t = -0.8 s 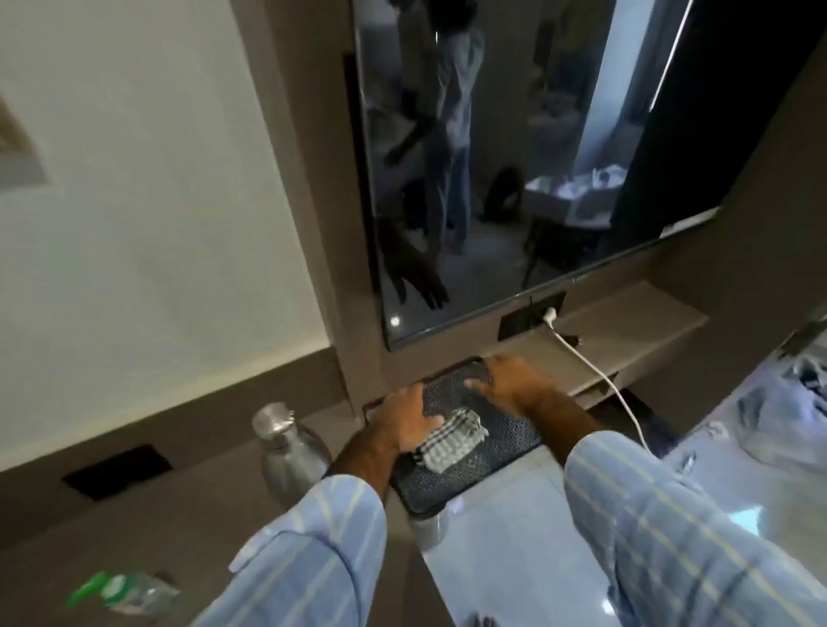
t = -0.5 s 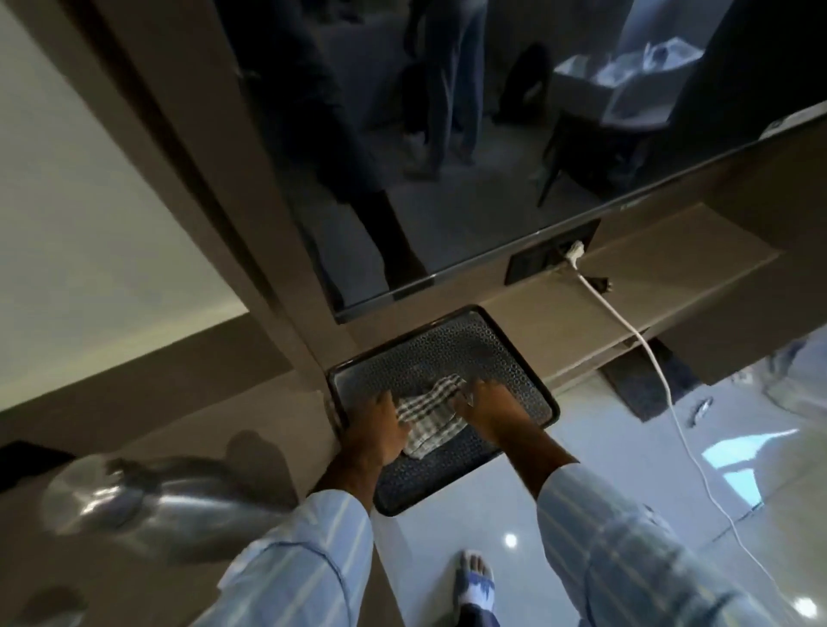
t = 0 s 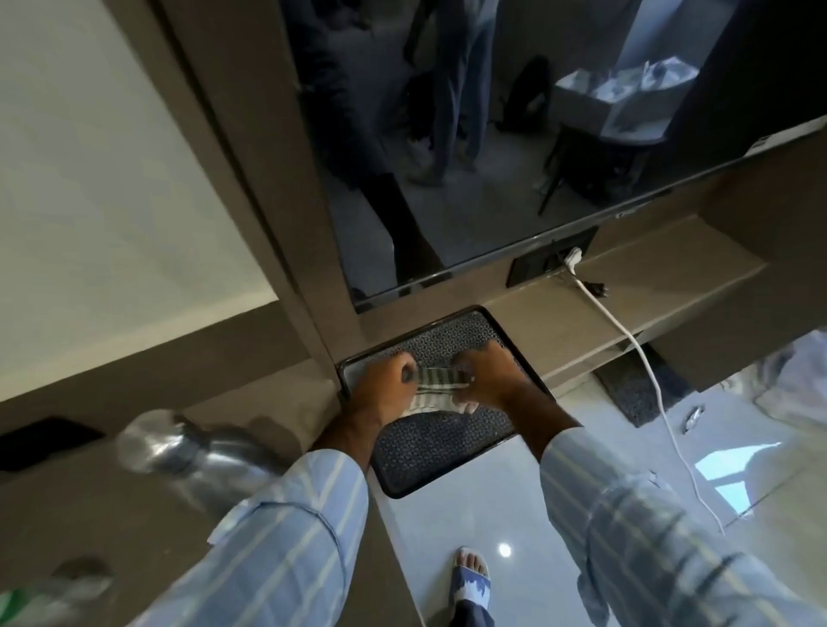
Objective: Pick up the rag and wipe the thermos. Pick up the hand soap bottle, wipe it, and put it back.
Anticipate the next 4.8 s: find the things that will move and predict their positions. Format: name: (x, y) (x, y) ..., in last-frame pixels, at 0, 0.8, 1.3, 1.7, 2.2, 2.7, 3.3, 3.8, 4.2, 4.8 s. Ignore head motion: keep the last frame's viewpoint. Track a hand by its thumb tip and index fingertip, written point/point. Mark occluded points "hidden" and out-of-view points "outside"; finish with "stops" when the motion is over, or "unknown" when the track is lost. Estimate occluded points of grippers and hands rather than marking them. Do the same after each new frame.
checkered rag: (437, 389) outside (83, 486) (164, 455) (135, 497) outside outside outside outside outside
clear hand soap bottle with green pump: (52, 602) (52, 602) (52, 602) (52, 602) (52, 602) (52, 602) outside outside outside outside
left hand: (408, 382)/(411, 376) outside (89, 506)/(145, 453) (169, 494)/(187, 456) (118, 481)/(167, 469) outside outside outside outside outside
right hand: (460, 400)/(456, 362) outside/(18, 351) (109, 420)/(136, 380) (130, 411)/(133, 382) (118, 416)/(129, 384) outside outside outside outside outside/(1, 464)

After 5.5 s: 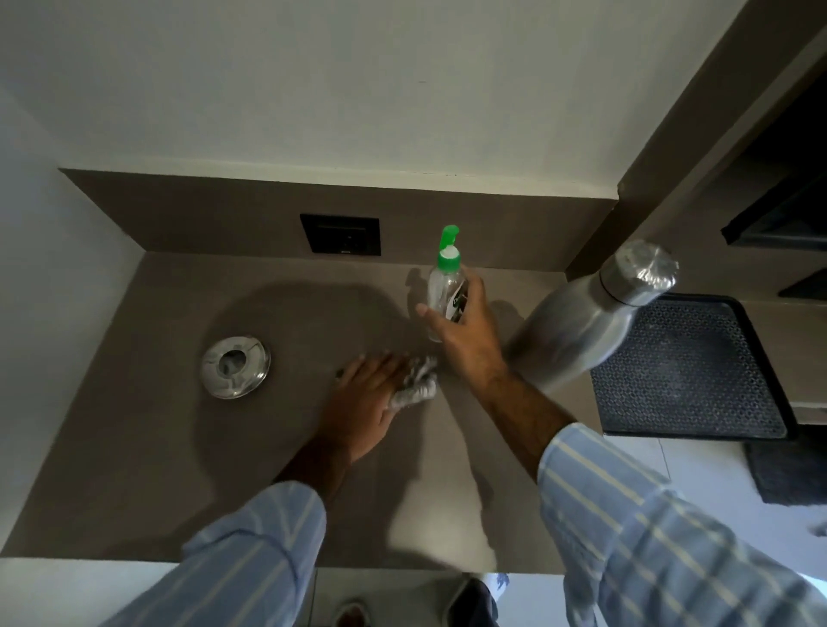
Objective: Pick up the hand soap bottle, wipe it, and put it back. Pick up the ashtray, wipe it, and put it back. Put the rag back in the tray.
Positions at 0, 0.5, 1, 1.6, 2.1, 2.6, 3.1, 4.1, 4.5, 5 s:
checkered rag: (408, 383) (324, 464) (225, 387) (199, 348) (238, 301) (202, 304) (174, 352) (137, 430) (131, 399) (723, 72)
clear hand soap bottle with green pump: (445, 292) (383, 347) (362, 361) stops
round metal ashtray: (235, 367) (235, 367) (239, 367) (243, 367) (250, 360) (227, 344) (243, 255) (228, 368) hidden hidden
left hand: (396, 414)/(409, 372) (321, 474)/(323, 481) (221, 388)/(225, 388) (193, 333)/(207, 347) (227, 322)/(238, 308) (195, 332)/(214, 328) (196, 354)/(175, 341) (137, 434)/(137, 410) (135, 389)/(163, 354) (651, 118)/(667, 99)
right hand: (416, 312)/(451, 273) (363, 377)/(386, 328) (344, 397)/(377, 336) (265, 342)/(266, 360) (242, 322)/(212, 315) (227, 299)/(186, 309) (228, 227)/(249, 238) (225, 366)/(249, 376) (72, 334)/(159, 317) outside

